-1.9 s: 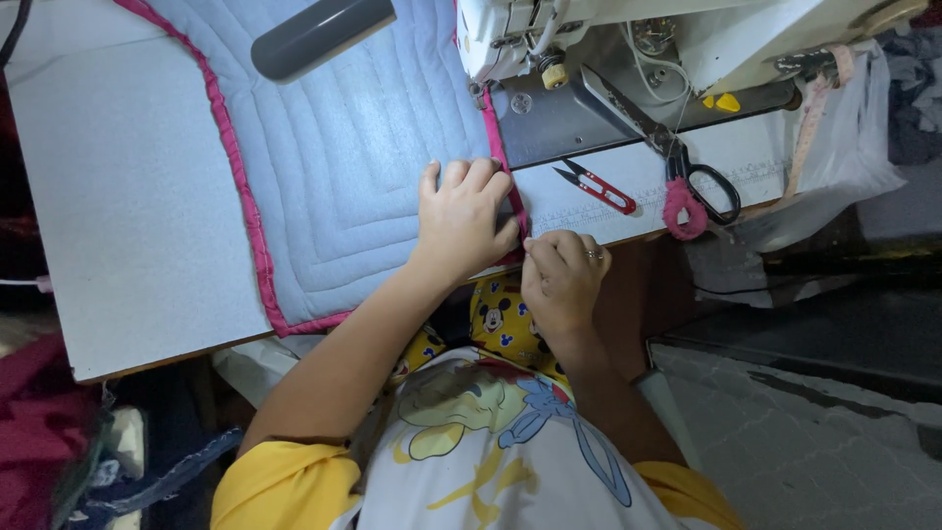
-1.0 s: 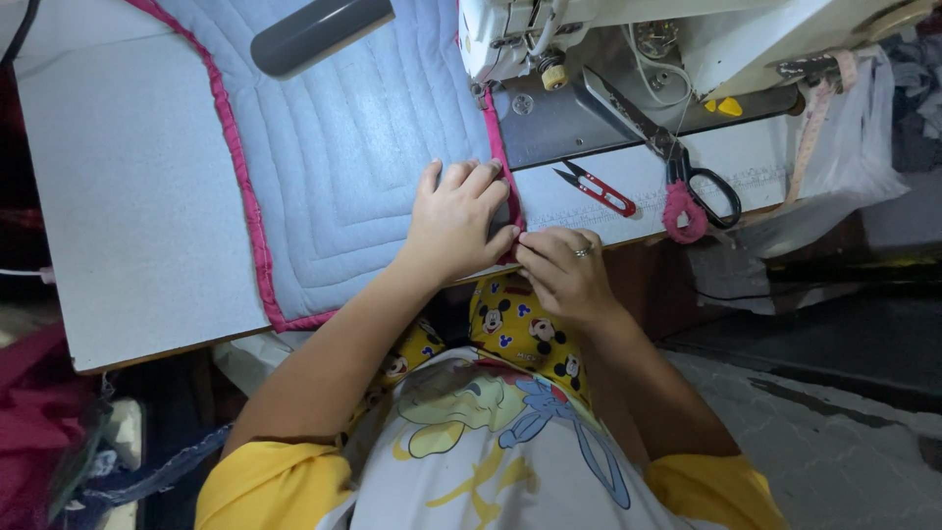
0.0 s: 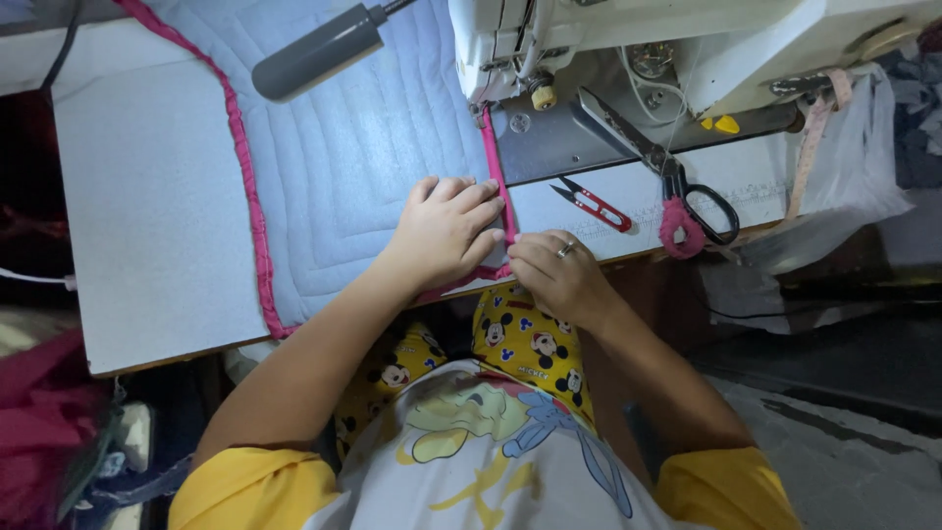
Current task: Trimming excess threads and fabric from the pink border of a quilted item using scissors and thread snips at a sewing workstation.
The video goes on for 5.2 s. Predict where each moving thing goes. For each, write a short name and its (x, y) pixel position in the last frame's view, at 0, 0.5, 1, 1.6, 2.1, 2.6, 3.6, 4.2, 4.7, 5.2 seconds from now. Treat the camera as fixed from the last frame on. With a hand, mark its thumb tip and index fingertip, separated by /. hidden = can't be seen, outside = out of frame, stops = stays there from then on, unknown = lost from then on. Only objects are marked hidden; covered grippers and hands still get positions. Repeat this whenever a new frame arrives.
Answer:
blue quilted mat with pink border: (347, 125) (346, 120) (350, 115) (344, 104) (344, 85) (329, 85) (324, 44) (327, 64) (325, 76) (331, 74)
left hand: (502, 230)/(500, 203) (506, 226)/(501, 189) (501, 226)/(493, 178) (495, 200)/(488, 155) (484, 174)/(478, 139) (479, 154)/(464, 131) unknown
right hand: (516, 265)/(509, 267) (515, 265)/(499, 263) (516, 254)/(490, 252) (517, 228)/(495, 230) (510, 193)/(489, 203) (485, 175)/(487, 183) (475, 189)/(480, 194) (497, 201)/(493, 204) (510, 194)/(493, 192) (518, 200)/(499, 196)

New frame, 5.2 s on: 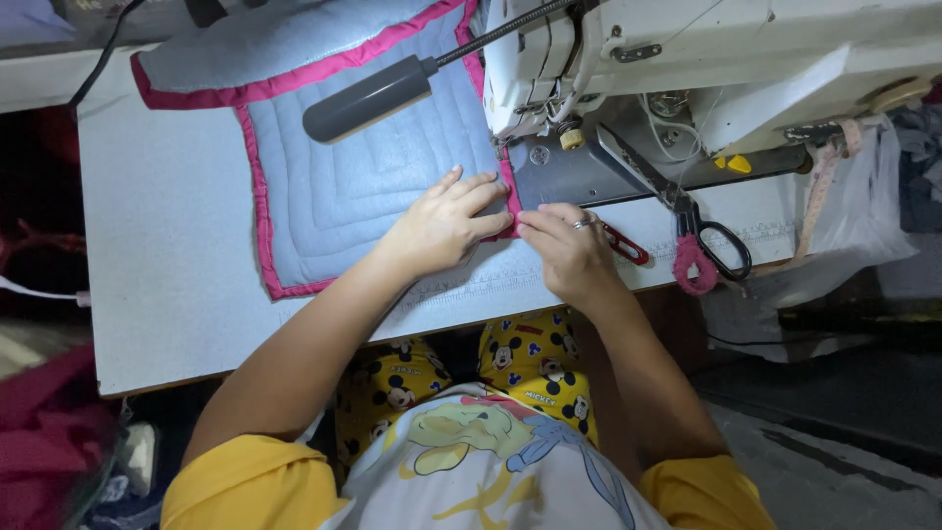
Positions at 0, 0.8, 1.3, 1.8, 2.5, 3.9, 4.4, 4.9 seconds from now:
left hand: (494, 227)/(509, 219) (485, 219)/(510, 195) (495, 213)/(505, 175) (485, 179)/(492, 164) (487, 176)/(492, 167) (488, 167)/(492, 160) (482, 157)/(491, 158) (473, 162)/(488, 156)
right hand: (538, 235)/(520, 231) (540, 230)/(517, 222) (534, 212)/(512, 199) (527, 203)/(505, 178) (523, 197)/(506, 172) (520, 191)/(503, 164) (564, 205)/(541, 185) (802, 157)/(824, 121)

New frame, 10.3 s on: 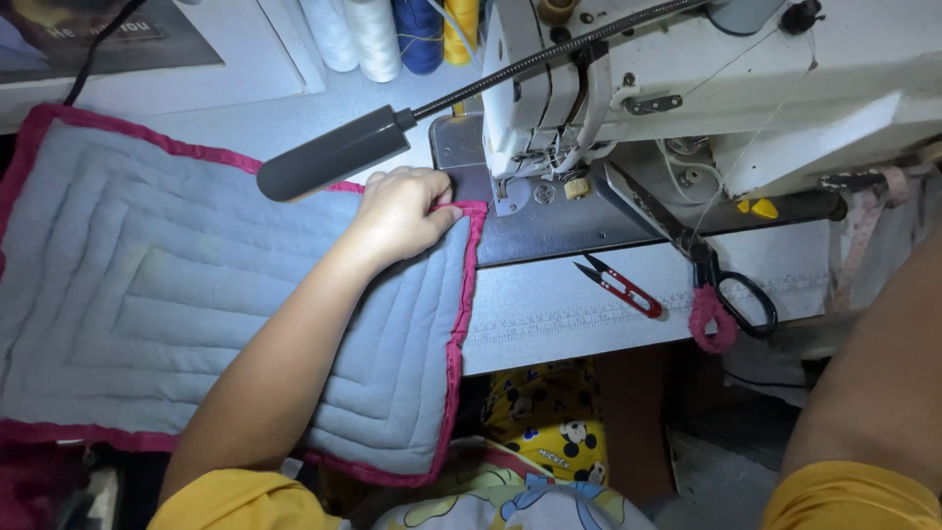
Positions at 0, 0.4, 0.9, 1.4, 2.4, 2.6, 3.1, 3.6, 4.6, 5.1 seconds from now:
blue quilted mat with pink border: (235, 294) (229, 302) (218, 310) (219, 315) (212, 312) (211, 313) (210, 315) (211, 313) (221, 323) (228, 321)
red thread snips: (623, 287) (623, 287) (573, 265) (480, 233) (480, 248) (477, 249) (476, 265) (462, 259) (506, 264) (559, 320)
left hand: (453, 212)/(441, 214) (450, 223)/(470, 215) (459, 237)/(463, 220) (456, 235)/(457, 230) (455, 231)/(472, 230) (455, 232)/(472, 231) (444, 231)/(460, 236) (444, 232)/(459, 236) (428, 238)/(438, 226) (455, 292)/(464, 258)
right hand: (898, 248)/(914, 252) (646, 306)/(648, 275) (590, 264)/(576, 245) (498, 232)/(498, 239) (483, 248)/(484, 236) (482, 249)/(483, 240) (471, 267)/(473, 256) (459, 257)/(462, 248) (487, 258)/(504, 252) (545, 319)/(553, 271)

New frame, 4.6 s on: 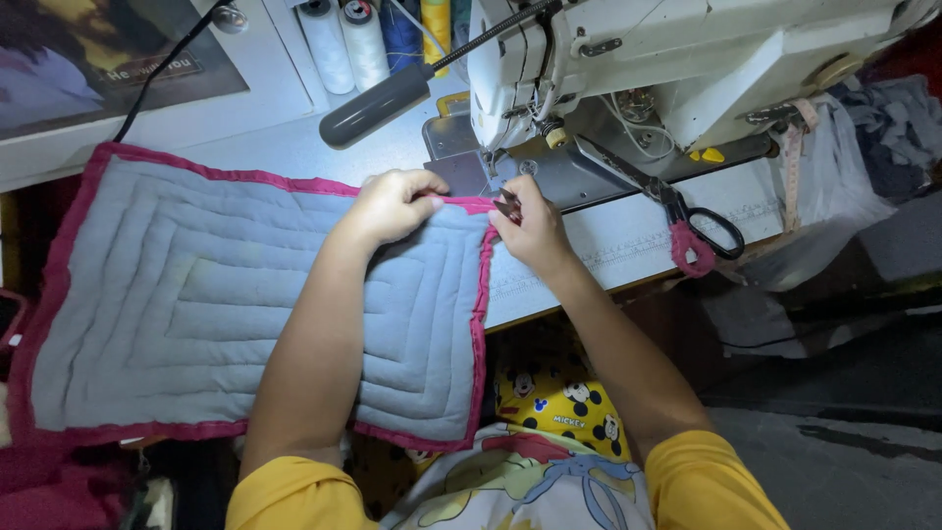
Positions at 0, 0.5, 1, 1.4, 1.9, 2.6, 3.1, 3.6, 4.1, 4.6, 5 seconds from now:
red thread snips: (509, 206) (561, 244) (508, 237) (488, 229) (480, 227) (566, 203) (624, 218) stops
white sewing thread: hidden hidden hidden hidden hidden hidden hidden hidden hidden (503, 148) (491, 172)
left hand: (438, 203)/(445, 194) (469, 246)/(472, 216) (458, 237)/(472, 215) (461, 240)/(472, 217) (463, 240)/(468, 220) (477, 227)/(475, 214) (495, 160)/(479, 152) (529, 123)/(513, 140) (473, 271)/(468, 276) (479, 182)/(463, 186) (478, 160)/(473, 162)
right hand: (491, 213)/(505, 203) (549, 253)/(549, 211) (505, 245)/(513, 228) (487, 238)/(495, 225) (480, 234)/(487, 227) (561, 213)/(568, 189) (550, 207)/(555, 192) (554, 215)/(562, 205) (545, 218)/(540, 188) (497, 179)/(487, 172) (506, 188)/(502, 184)

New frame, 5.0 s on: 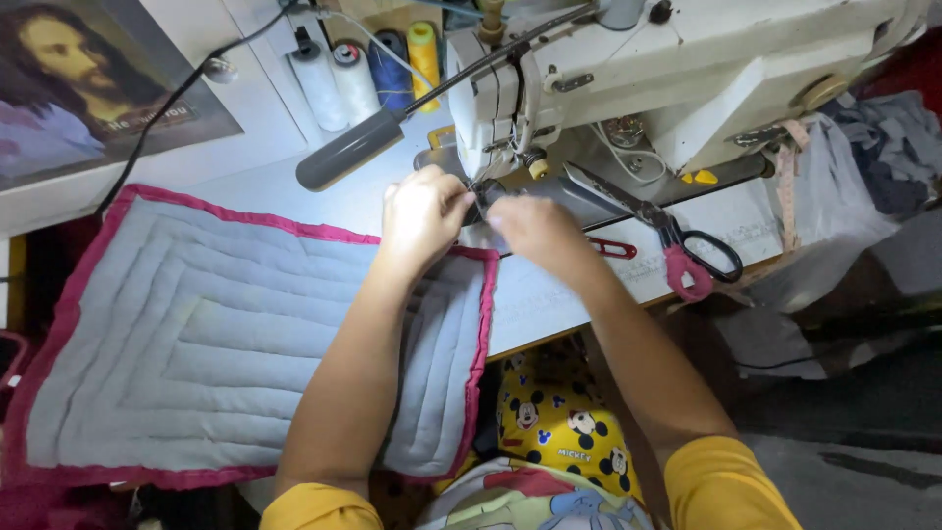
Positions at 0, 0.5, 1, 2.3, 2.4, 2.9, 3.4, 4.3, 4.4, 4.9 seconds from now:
red thread snips: (609, 247) (609, 247) (609, 247) (609, 247) (609, 247) (609, 247) (590, 245) (574, 246) (567, 245) (554, 257)
white sewing thread: (480, 209) (486, 203) (496, 222) (504, 200) (502, 199) (517, 208) (579, 201) stops
left hand: (466, 198)/(462, 200) (471, 194)/(465, 200) (447, 214)/(451, 216) (450, 244)/(450, 238) (449, 242)/(449, 237) (454, 237)/(455, 232) (489, 291)/(494, 271) (521, 244)/(520, 240) (518, 246)/(517, 235) (518, 249)/(517, 221)
right hand: (495, 224)/(493, 220) (492, 183)/(506, 180) (513, 258)/(510, 261) (534, 209)/(528, 193) (521, 211)/(514, 190) (546, 239)/(544, 219) (602, 259)/(600, 237) (563, 249)/(556, 238) (555, 251)/(554, 241) (548, 263)/(546, 261)

